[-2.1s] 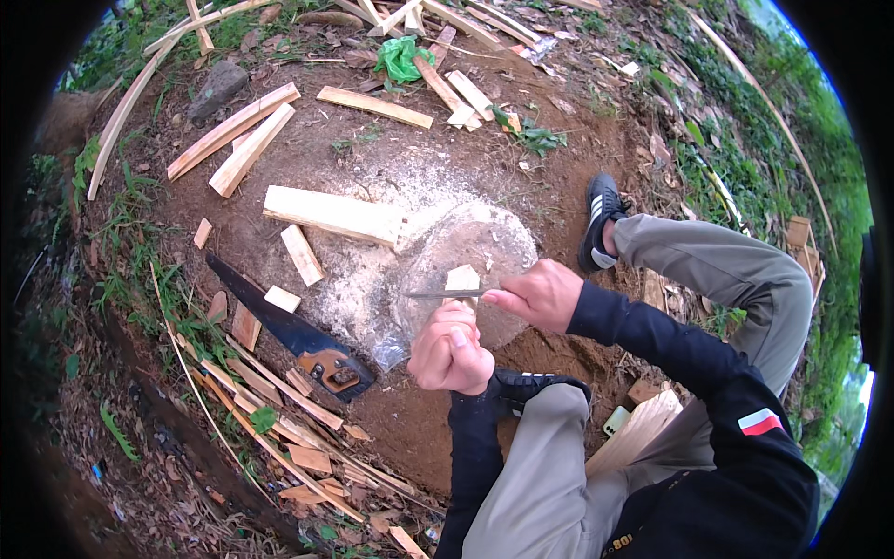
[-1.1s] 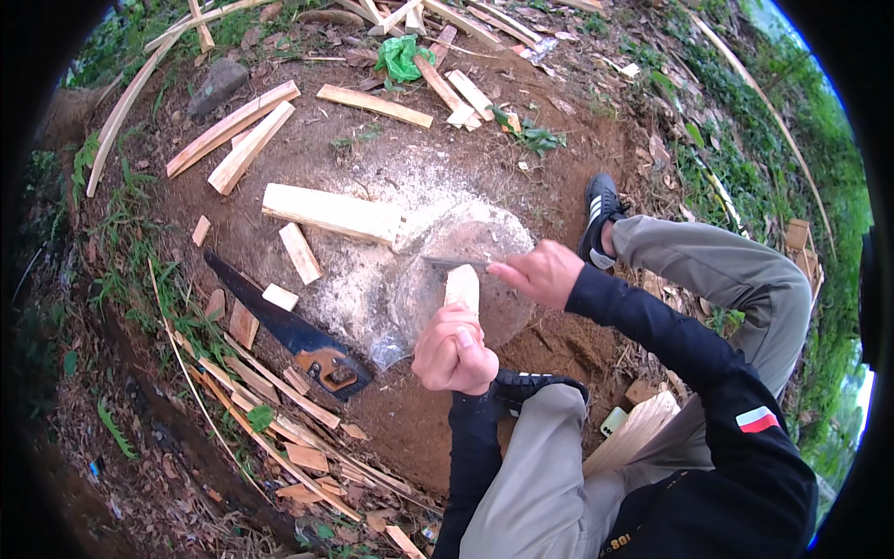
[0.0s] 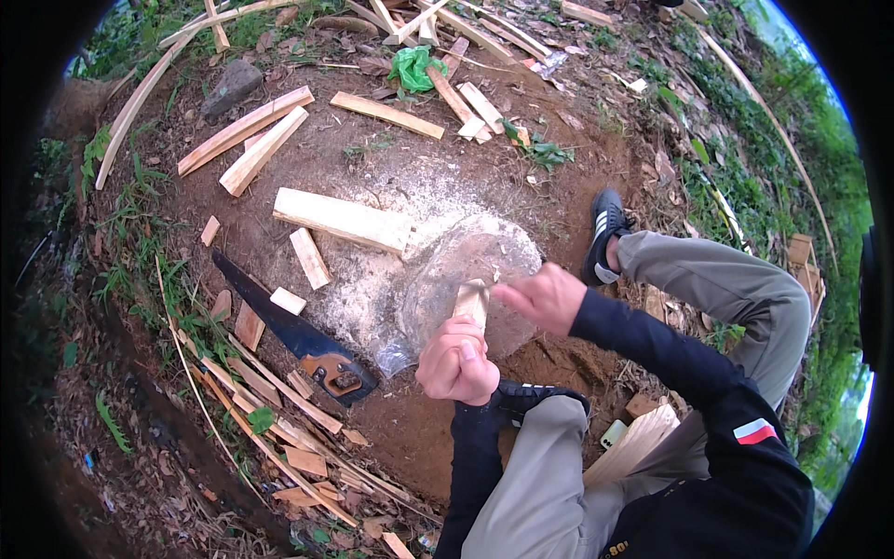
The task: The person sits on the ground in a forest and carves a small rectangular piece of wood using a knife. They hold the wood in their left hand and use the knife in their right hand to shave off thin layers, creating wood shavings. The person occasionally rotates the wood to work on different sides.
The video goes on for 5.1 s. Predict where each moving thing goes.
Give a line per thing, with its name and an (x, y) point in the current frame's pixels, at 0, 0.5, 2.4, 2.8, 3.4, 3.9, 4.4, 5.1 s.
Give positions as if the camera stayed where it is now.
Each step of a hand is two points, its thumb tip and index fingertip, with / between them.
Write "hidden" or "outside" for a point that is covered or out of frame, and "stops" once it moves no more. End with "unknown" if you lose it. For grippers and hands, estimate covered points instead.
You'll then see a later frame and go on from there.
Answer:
long-bladed knife: (478, 286) (476, 280) (469, 300) (469, 296) (468, 281) (471, 288) (476, 276) (459, 311)
left hand: (464, 340)/(477, 349) (475, 340)/(485, 351) (465, 336)/(480, 348) (468, 336)/(482, 349) (465, 339)/(479, 352) (483, 336)/(489, 348) (475, 337)/(487, 349) (463, 339)/(479, 350)

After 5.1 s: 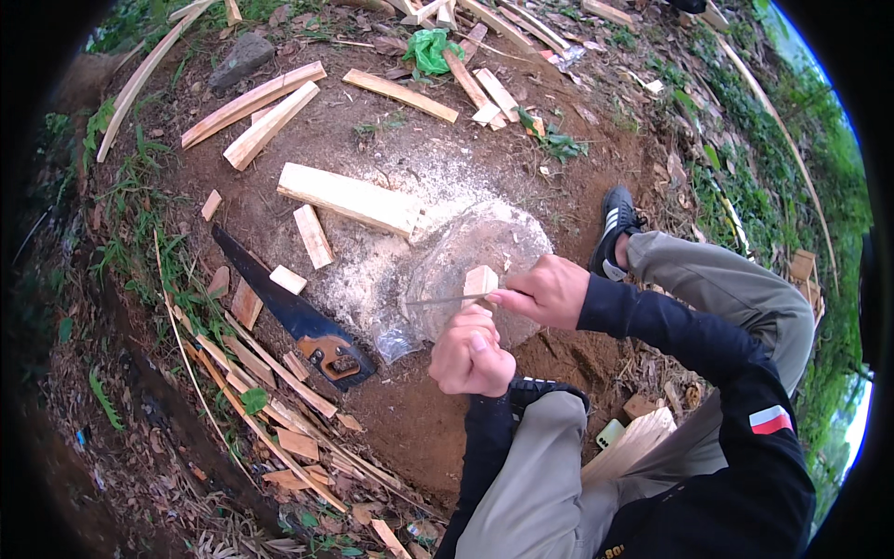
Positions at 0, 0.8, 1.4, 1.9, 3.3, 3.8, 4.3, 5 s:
long-bladed knife: (465, 298) (478, 296) (501, 281) (484, 297) (492, 274) (504, 297) (486, 281) (497, 253)
left hand: (470, 328)/(485, 339) (462, 325)/(482, 341) (474, 332)/(492, 349) (478, 329)/(492, 340) (491, 323)/(499, 337) (481, 329)/(494, 339) (471, 333)/(485, 345) (468, 334)/(478, 349)
right hand: (496, 299)/(522, 299) (512, 311)/(537, 319) (525, 285)/(554, 310) (512, 310)/(539, 314) (518, 288)/(535, 294) (531, 306)/(548, 319) (511, 303)/(541, 307) (525, 271)/(541, 284)

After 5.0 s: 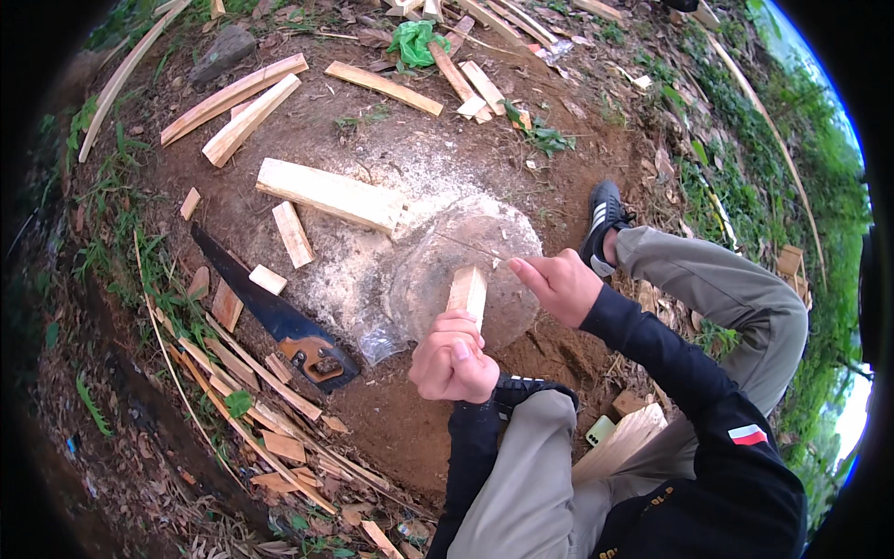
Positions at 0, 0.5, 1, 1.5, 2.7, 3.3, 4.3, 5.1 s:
long-bladed knife: (485, 252) (503, 236) (471, 242) (460, 248) (515, 228) (509, 253) (485, 302) (474, 295)
small rectangular wood block: (465, 298) (455, 301) (432, 340) (431, 356) (424, 324) (471, 311) (468, 293) (468, 296)
left hand: (456, 337)/(467, 353) (401, 336)/(428, 360) (335, 340)/(364, 376) (337, 335)/(369, 368) (394, 352)/(408, 286) (432, 295)/(471, 295) (475, 334)/(454, 310) (464, 334)/(444, 312)
right hand: (514, 270)/(530, 284) (513, 250)/(528, 272) (477, 311)/(487, 334) (473, 339)/(484, 356) (493, 359)/(526, 338) (496, 343)/(524, 334) (523, 317)/(541, 334) (504, 324)/(531, 332)

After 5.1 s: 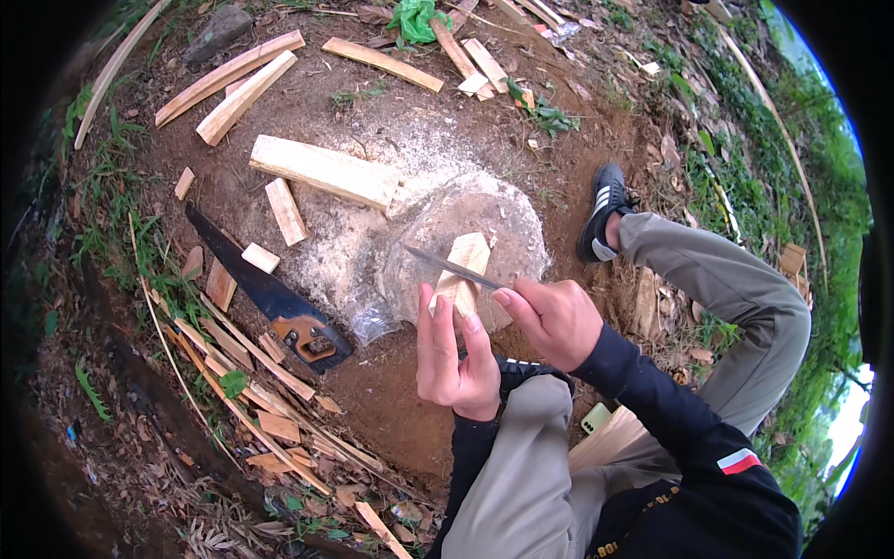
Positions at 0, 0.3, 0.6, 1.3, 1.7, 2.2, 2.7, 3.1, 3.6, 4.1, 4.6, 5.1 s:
long-bladed knife: (468, 274) (470, 287) (473, 278) (466, 275) (469, 268) (471, 272) (466, 287) (465, 282) (480, 256) (461, 271) (450, 276) (476, 255)
small rectangular wood block: (461, 275) (465, 277) (467, 270) (463, 272) (466, 273) (455, 283) (464, 276) (466, 279) (474, 278) (471, 268) (464, 273) (482, 267)
left hand: (456, 315)/(436, 291) (465, 312)/(451, 287) (469, 315)/(457, 287) (448, 305)/(433, 285) (450, 308)/(435, 287) (408, 310)/(422, 275) (430, 296)/(430, 287) (436, 313)/(434, 301) (453, 298)/(447, 294) (448, 294)/(450, 287) (429, 296)/(433, 291) (465, 284)/(467, 287)
right hand: (499, 305)/(527, 314) (512, 299)/(534, 311) (513, 282)/(529, 293) (498, 295)/(514, 304) (503, 294)/(526, 307) (504, 296)/(523, 308) (501, 308)/(520, 321) (495, 314)/(518, 320) (508, 287)/(512, 298) (499, 298)/(499, 305) (493, 294)/(499, 304) (511, 278)/(520, 290)

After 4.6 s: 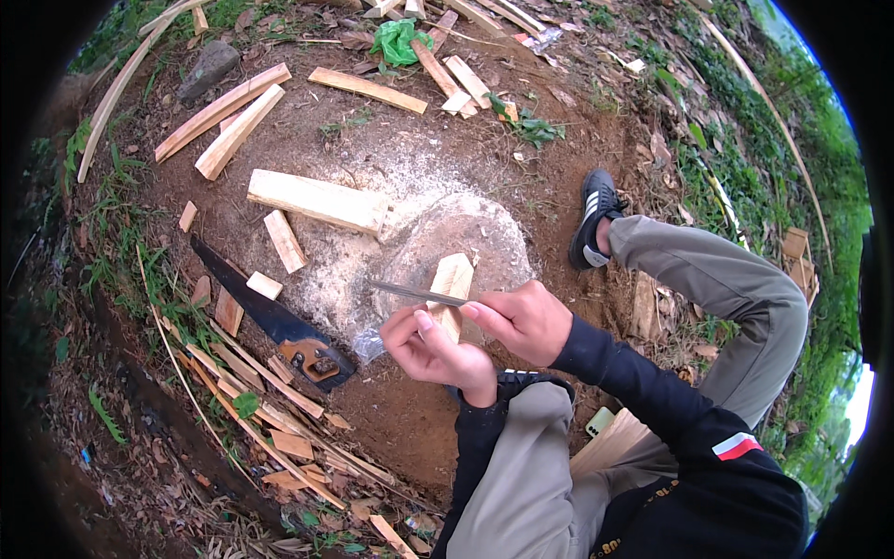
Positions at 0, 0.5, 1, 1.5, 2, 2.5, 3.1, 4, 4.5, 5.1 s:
long-bladed knife: (436, 298) (459, 276) (455, 281) (451, 291) (450, 299) (453, 280) (447, 282) (446, 276) (460, 272) (462, 282)
small rectangular wood block: (447, 295) (461, 288) (453, 294) (447, 296) (455, 293) (454, 293) (449, 296) (446, 291) (439, 287) (460, 276)
left hand: (414, 318)/(420, 312) (446, 305)/(450, 308) (437, 310)/(444, 311) (421, 318)/(432, 316) (443, 316)/(449, 316) (431, 321)/(442, 318) (425, 324)/(433, 320) (417, 310)/(429, 308) (394, 316)/(418, 300) (416, 340)/(474, 334)
right hand: (476, 313)/(485, 321) (493, 296)/(504, 306) (490, 300)/(502, 308) (485, 301)/(507, 306) (489, 304)/(506, 311) (486, 296)/(507, 303) (481, 299)/(503, 305) (481, 293)/(508, 304) (492, 295)/(513, 309) (495, 300)/(510, 313)

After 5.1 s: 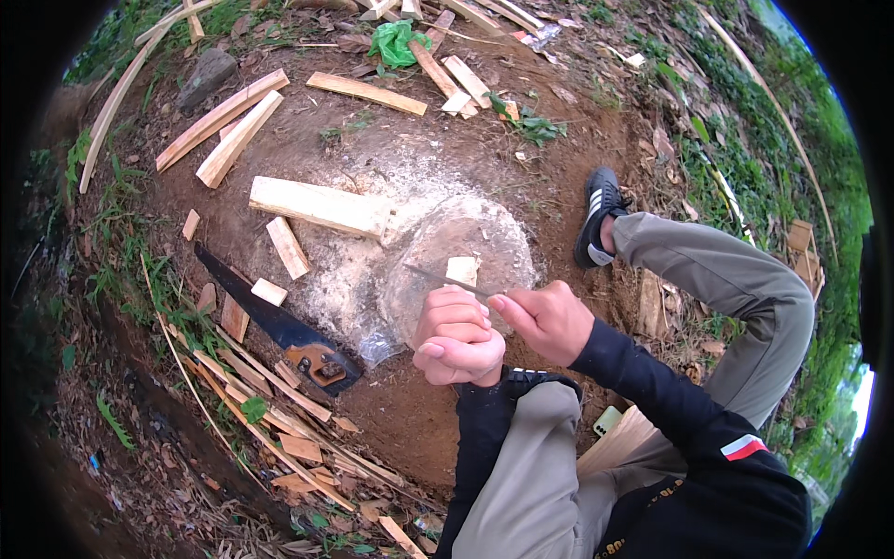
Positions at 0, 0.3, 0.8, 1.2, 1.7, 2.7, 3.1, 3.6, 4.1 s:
long-bladed knife: (464, 286) (453, 282) (479, 258) (451, 287) (458, 253) (444, 282) (465, 246) (473, 292) (455, 321)
small rectangular wood block: (460, 282) (457, 280) (456, 282) (448, 285) (471, 268) (449, 280) (473, 271) (445, 285) (443, 293)
left hand: (417, 348)/(475, 339) (410, 350)/(471, 337) (412, 349)/(471, 340) (372, 352)/(440, 344) (428, 321)/(482, 322) (359, 333)/(428, 335) (433, 325)/(484, 325) (360, 336)/(420, 340) (349, 354)/(413, 349)
right hand: (497, 304)/(513, 316) (487, 299)/(506, 310) (497, 272)/(509, 300) (482, 305)/(507, 318) (492, 297)/(497, 292) (472, 303)/(491, 315) (490, 280)/(502, 290) (497, 316)/(510, 321) (485, 330)/(512, 339)

